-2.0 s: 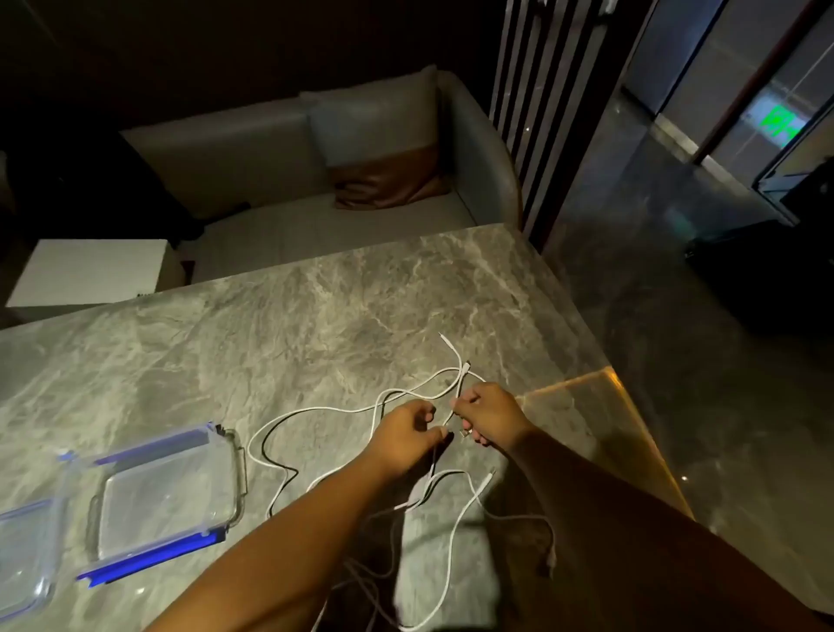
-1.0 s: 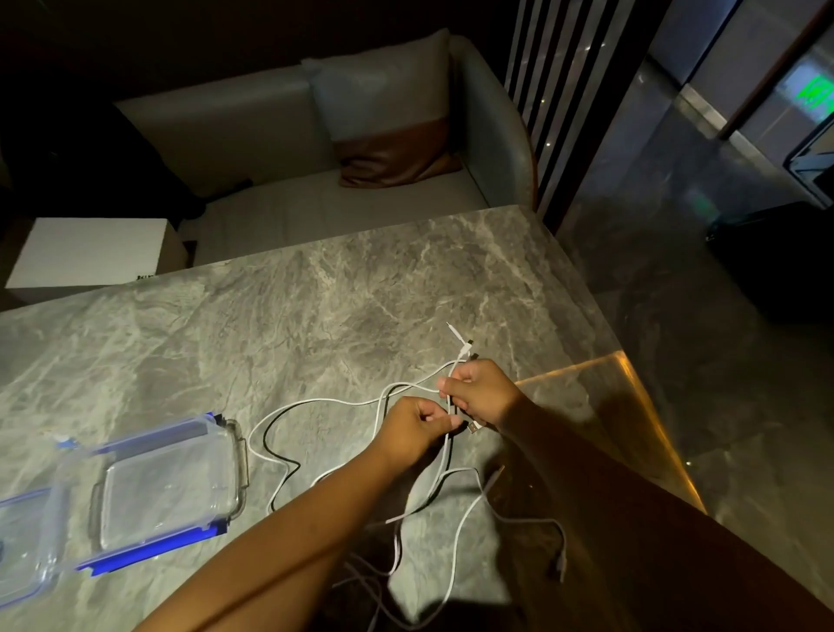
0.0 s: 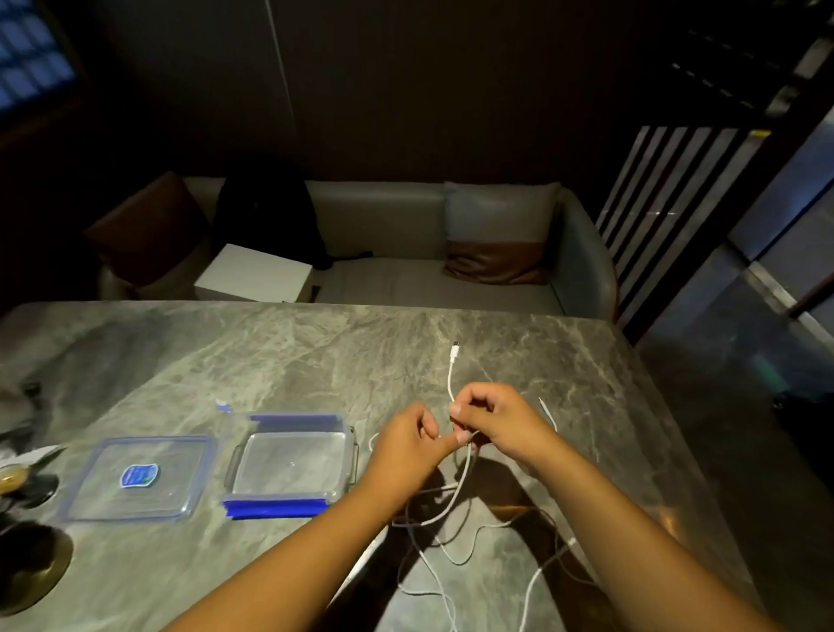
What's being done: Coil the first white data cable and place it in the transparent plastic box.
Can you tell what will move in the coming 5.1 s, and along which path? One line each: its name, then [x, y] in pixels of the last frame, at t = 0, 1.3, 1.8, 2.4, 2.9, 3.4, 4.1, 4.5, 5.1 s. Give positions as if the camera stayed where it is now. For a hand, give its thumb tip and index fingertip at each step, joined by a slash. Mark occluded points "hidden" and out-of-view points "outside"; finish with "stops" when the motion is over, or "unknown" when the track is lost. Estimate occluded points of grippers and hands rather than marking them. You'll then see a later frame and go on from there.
white data cable (first): [459, 489] [378, 371] [384, 379] [353, 415] [325, 456] [331, 473] [398, 418] [359, 431] [357, 426]
left hand: [468, 432]/[435, 433] [377, 485]/[428, 457] [386, 503]/[444, 475] [364, 470]/[436, 433] [325, 399]/[385, 343] [335, 419]/[387, 377] [326, 483]/[390, 438] [360, 540]/[422, 491] [383, 504]/[437, 496]
right hand: [449, 409]/[454, 420] [370, 382]/[370, 377] [368, 362]/[397, 353] [346, 366]/[369, 388] [332, 452]/[317, 493] [313, 500]/[302, 528] [432, 370]/[454, 378] [343, 343]/[352, 355] [341, 340]/[345, 352]

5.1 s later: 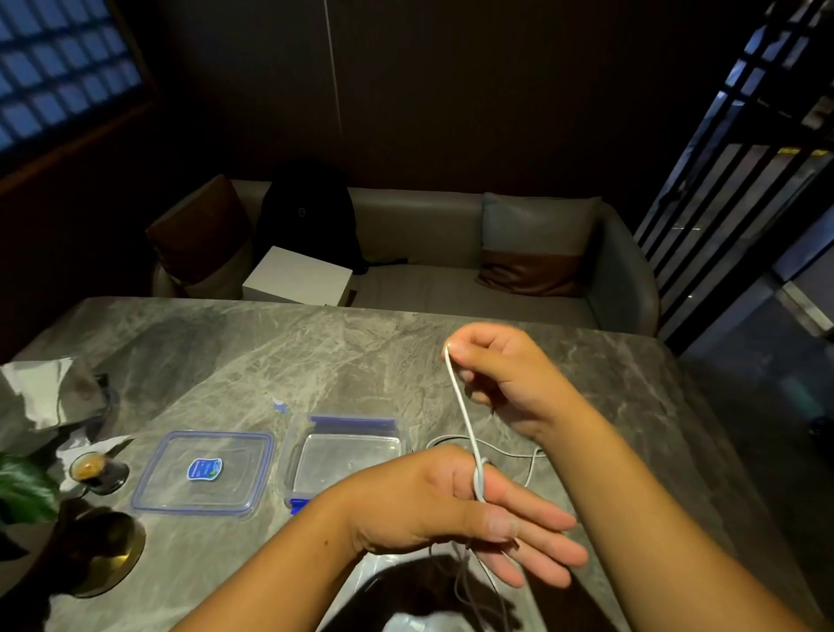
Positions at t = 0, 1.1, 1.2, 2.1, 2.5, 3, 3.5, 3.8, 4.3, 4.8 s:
white data cable (first): [470, 437] [442, 474] [446, 469] [469, 453] [465, 444] [455, 441] [424, 423] [423, 434] [422, 441] [408, 435]
left hand: [515, 516]/[562, 510] [450, 414]/[480, 402] [449, 414]/[478, 405] [499, 456]/[517, 471] [491, 460]/[528, 454] [489, 450]/[542, 443] [441, 394]/[484, 366] [429, 404]/[464, 377] [428, 407]/[458, 385] [416, 395]/[439, 376]
right hand: [443, 351]/[448, 362] [450, 492]/[451, 509] [470, 486]/[473, 500] [462, 391]/[463, 404] [469, 386]/[467, 397] [457, 390]/[458, 406] [430, 457]/[419, 492] [433, 490]/[433, 513] [486, 475]/[497, 495] [508, 458]/[510, 483]

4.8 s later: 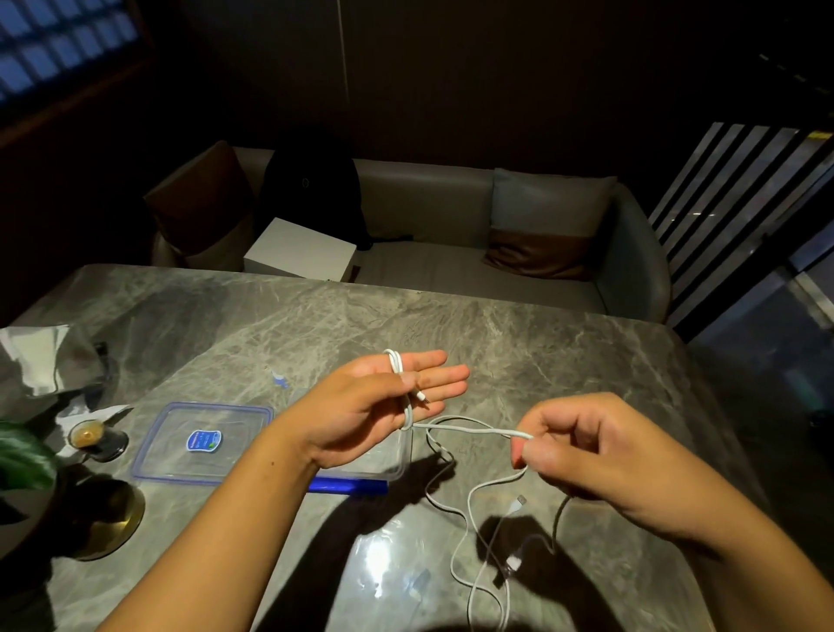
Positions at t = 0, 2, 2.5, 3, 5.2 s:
white data cable (first): [410, 417] [446, 427] [429, 415] [429, 439] [425, 418]
left hand: [419, 375]/[444, 356] [472, 408]/[521, 377] [441, 398]/[481, 365] [445, 442]/[477, 412] [449, 411]/[496, 383]

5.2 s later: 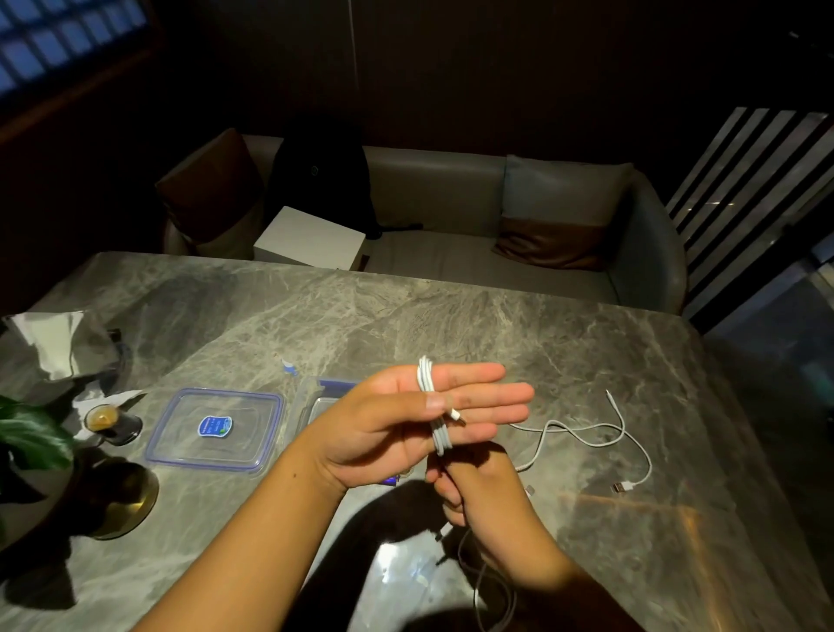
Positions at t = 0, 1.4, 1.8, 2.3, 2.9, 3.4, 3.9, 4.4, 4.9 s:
white data cable (first): [434, 407] [468, 432] [484, 425] [476, 430] [474, 438] [469, 414] [461, 402] [471, 415] [459, 410]
left hand: [458, 400]/[507, 372] [491, 433]/[532, 414] [510, 429]/[549, 410] [510, 439]/[562, 425] [498, 401]/[549, 432] [485, 372]/[490, 384] [459, 380]/[472, 384] [467, 396]/[473, 401] [458, 389]/[465, 396]
right hand: [437, 460]/[428, 476] [511, 419]/[515, 424] [490, 391]/[493, 393] [480, 401]/[457, 356] [477, 405]/[469, 393] [486, 383]/[494, 384] [483, 378]/[487, 389] [489, 375]/[488, 366] [461, 402]/[456, 393]

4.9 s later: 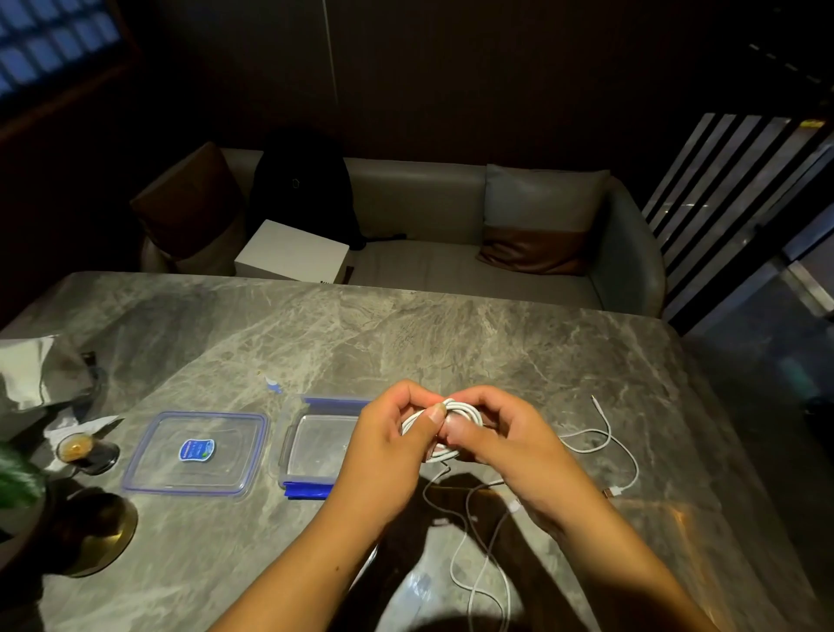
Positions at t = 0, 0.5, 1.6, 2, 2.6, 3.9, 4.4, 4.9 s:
white data cable (first): [443, 429] [444, 430] [447, 425] [449, 420] [433, 423] [327, 421] stops
left hand: [442, 407]/[448, 413] [441, 407]/[448, 416] [455, 417]/[454, 414] [441, 416]/[449, 395] [416, 425]/[430, 402] [311, 433]/[310, 438] [317, 431]/[317, 440] [317, 444]/[328, 440]
right hand: [444, 421]/[439, 411] [446, 440]/[442, 412] [469, 408]/[471, 397] [491, 396]/[486, 401] [478, 399]/[470, 388] [342, 418]/[340, 416] [341, 433]/[346, 427] [343, 431]/[340, 430]

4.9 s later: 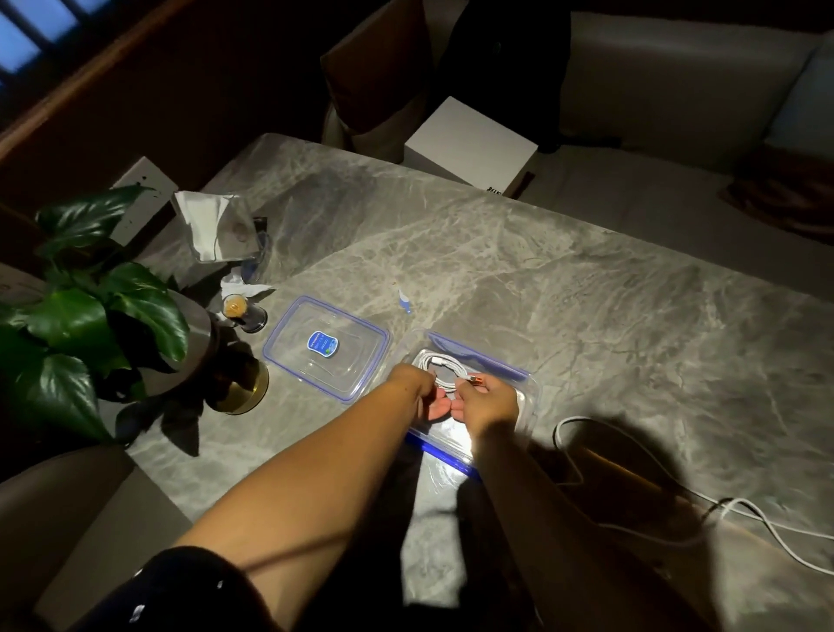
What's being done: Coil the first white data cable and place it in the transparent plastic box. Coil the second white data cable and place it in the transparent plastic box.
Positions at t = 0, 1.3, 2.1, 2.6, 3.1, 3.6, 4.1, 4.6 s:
left hand: [430, 383]/[441, 386] [423, 385]/[439, 385] [429, 471]/[426, 413] [393, 487]/[401, 432] [461, 514]/[474, 458] [610, 608]/[621, 539] outside/[750, 603] outside
right hand: [460, 383]/[458, 382] [450, 377]/[465, 384] [432, 455]/[471, 420] [449, 511]/[486, 457] [522, 551]/[552, 493] outside/[731, 627] outside outside

